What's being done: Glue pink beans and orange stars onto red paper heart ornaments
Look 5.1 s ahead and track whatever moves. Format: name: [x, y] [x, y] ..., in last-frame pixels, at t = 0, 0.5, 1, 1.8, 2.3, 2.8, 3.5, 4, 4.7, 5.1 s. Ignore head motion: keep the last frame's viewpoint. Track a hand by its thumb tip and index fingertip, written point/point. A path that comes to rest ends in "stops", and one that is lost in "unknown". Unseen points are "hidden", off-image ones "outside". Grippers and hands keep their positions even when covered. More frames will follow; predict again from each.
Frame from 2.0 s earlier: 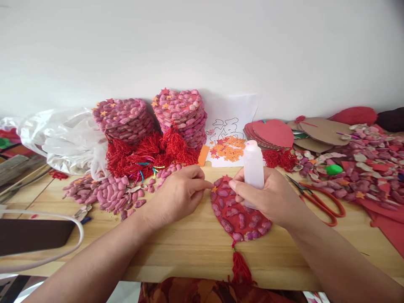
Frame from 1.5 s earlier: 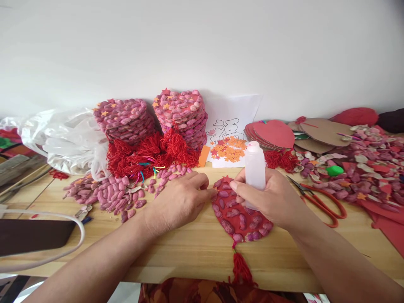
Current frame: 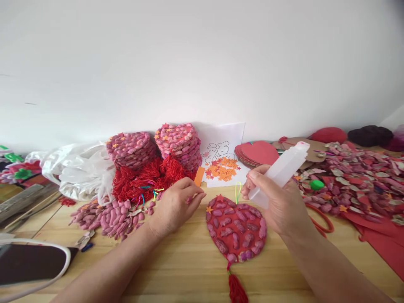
translucent white glue bottle: [279, 174] [283, 175] [284, 173] [280, 173] [276, 174] [274, 174] [264, 173] [259, 173] [246, 180] [247, 180]
small orange star: hidden hidden hidden hidden hidden [218, 170] [219, 166] [222, 167] [225, 191] [225, 194]
left hand: [202, 194]/[205, 195] [217, 178]/[216, 180] [215, 171]/[216, 174] [215, 174]/[213, 177] [212, 171]/[214, 172] [216, 171]/[217, 174] [224, 166]/[218, 169] [226, 169]/[218, 170] [227, 193]/[221, 193] [223, 197]/[225, 196]
right hand: [249, 173]/[253, 181] [252, 172]/[254, 181] [253, 170]/[256, 178] [250, 171]/[254, 181] [247, 171]/[252, 181] [246, 172]/[251, 181] [239, 171]/[244, 177] [237, 174]/[240, 177] [225, 191]/[225, 189] [227, 193]/[230, 196]

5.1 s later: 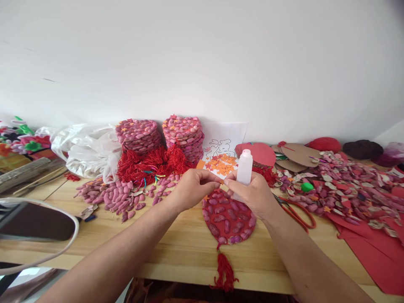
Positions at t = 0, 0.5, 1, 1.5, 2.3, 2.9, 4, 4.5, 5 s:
translucent white glue bottle: [244, 173] [240, 176] [235, 175] [231, 178] [229, 181] [234, 174] [234, 176] [233, 175] [229, 178]
small orange star: [223, 183] [220, 185] [205, 172] [200, 165] [203, 167] [204, 167] [202, 165] stops
left hand: [220, 186]/[222, 185] [219, 186]/[217, 189] [204, 173]/[203, 176] [198, 167]/[198, 168] [198, 172]/[202, 172] [203, 168]/[203, 172] [201, 165]/[200, 170] stops
right hand: [224, 181]/[227, 185] [221, 181]/[224, 185] [229, 177]/[230, 172] [227, 183]/[229, 174] [227, 185]/[226, 175] [231, 175]/[232, 170] [232, 175]/[231, 172] [228, 180]/[232, 169] [228, 182]/[225, 169]

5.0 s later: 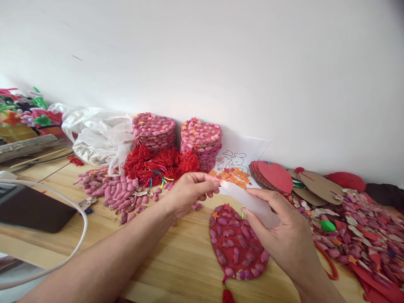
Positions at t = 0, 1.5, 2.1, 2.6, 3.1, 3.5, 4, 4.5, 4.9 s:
translucent white glue bottle: [251, 203] [274, 193] [273, 193] stops
small orange star: [221, 181] [233, 222] stops
left hand: [222, 182]/[217, 188] [234, 224]/[233, 222] [234, 227]/[234, 223] [229, 221]/[235, 224] [231, 224]/[236, 226] [228, 223]/[236, 228] [228, 218]/[238, 220] [230, 220]/[237, 221] [230, 224]/[235, 223]
right hand: [249, 207]/[248, 191] [263, 199]/[267, 194] [263, 199]/[268, 195] [263, 200]/[268, 195] [263, 199]/[268, 195] [263, 199]/[267, 193] [261, 199]/[265, 192] stops

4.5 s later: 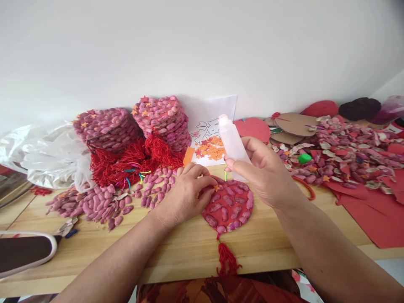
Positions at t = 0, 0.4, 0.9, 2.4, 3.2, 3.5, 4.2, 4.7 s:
translucent white glue bottle: [235, 149] [234, 149] [234, 150] [233, 149] [233, 149] [233, 150] [244, 146] [250, 142]
left hand: [212, 188]/[219, 185] [213, 191]/[218, 188] [213, 191]/[216, 186] [209, 186]/[215, 189] [209, 190]/[219, 193] [208, 188]/[218, 192] [205, 183]/[218, 183] [193, 158]/[194, 159]
right hand: [226, 159]/[229, 150] [225, 160]/[229, 151] [225, 160]/[229, 152] [225, 160]/[227, 151] [227, 160]/[227, 150] [227, 160]/[227, 150] [232, 150]/[236, 147] [238, 147]/[240, 142]

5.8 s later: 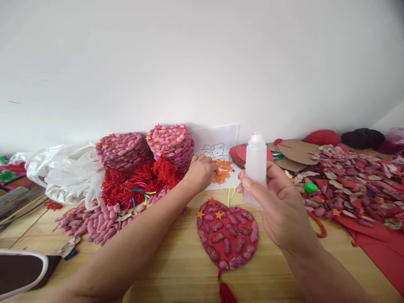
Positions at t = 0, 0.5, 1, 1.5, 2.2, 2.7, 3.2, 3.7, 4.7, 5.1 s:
translucent white glue bottle: [255, 171] [254, 171] [253, 171] [253, 171] [243, 181] [237, 186] [234, 187] [232, 188] [223, 193] [224, 192]
small orange star: hidden hidden hidden [212, 167] [220, 191] [215, 196] [212, 196] [211, 198] [191, 178] [191, 178]
left hand: [213, 170]/[215, 173] [211, 173]/[210, 176] [212, 172]/[209, 177] [208, 167]/[210, 171] [221, 192]/[219, 198] [214, 198]/[216, 198] [209, 197]/[211, 199] [210, 199]/[210, 203] [190, 179]/[191, 183] [191, 179]/[190, 183]
right hand: [245, 176]/[246, 172] [243, 177]/[244, 169] [242, 177]/[244, 170] [240, 176]/[242, 171] [222, 189]/[224, 190] [215, 195]/[218, 199] [213, 195]/[217, 199] [211, 197]/[215, 201] [217, 198]/[221, 186] [218, 197]/[220, 186]

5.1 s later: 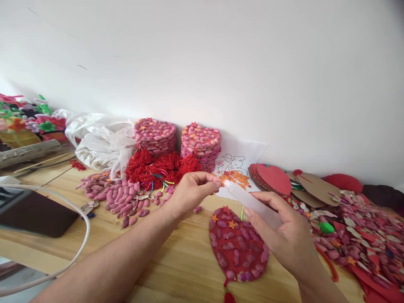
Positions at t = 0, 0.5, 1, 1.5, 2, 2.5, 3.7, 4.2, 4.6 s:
translucent white glue bottle: [253, 205] [254, 202] [255, 204] [254, 211] [269, 194] stops
small orange star: [223, 182] [224, 184] [225, 181] [226, 181] [232, 194] [215, 231] [214, 235] stops
left hand: [225, 183]/[220, 186] [224, 185]/[219, 190] [225, 182]/[220, 185] [226, 182]/[222, 184] [232, 196]/[229, 198] [207, 231]/[215, 232] [205, 237]/[215, 239] stops
right hand: [247, 208]/[249, 198] [252, 205]/[252, 192] [251, 206]/[249, 197] [252, 204]/[247, 207] [269, 194]/[263, 189] [268, 195]/[261, 193] [265, 195]/[261, 195] stops

